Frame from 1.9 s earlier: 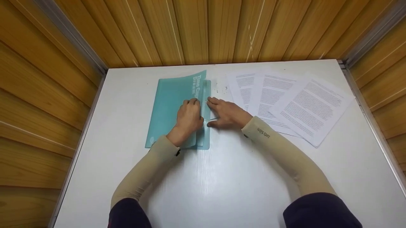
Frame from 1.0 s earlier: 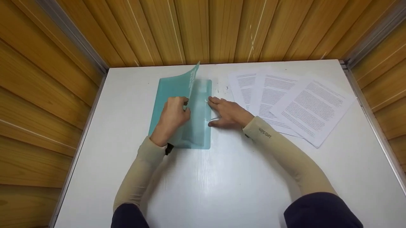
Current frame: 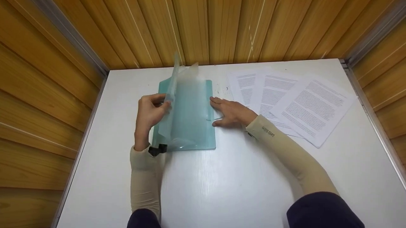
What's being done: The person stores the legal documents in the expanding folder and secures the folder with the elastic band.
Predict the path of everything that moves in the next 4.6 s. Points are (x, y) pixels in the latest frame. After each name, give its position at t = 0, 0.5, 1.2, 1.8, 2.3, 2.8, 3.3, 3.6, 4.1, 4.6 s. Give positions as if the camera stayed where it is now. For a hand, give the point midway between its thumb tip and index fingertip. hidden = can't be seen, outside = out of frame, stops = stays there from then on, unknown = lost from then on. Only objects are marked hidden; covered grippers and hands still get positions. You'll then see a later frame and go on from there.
right hand: (214, 115) (214, 115) (213, 113) (222, 108) (248, 99) (277, 94) (302, 93) (313, 95) (332, 100) (342, 111)

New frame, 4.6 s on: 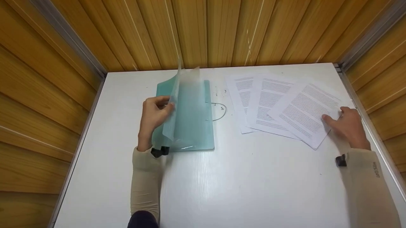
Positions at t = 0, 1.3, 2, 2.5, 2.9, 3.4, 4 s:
white printed document: (308, 112) (309, 113) (310, 112) (311, 110) (312, 108) (313, 105) hidden

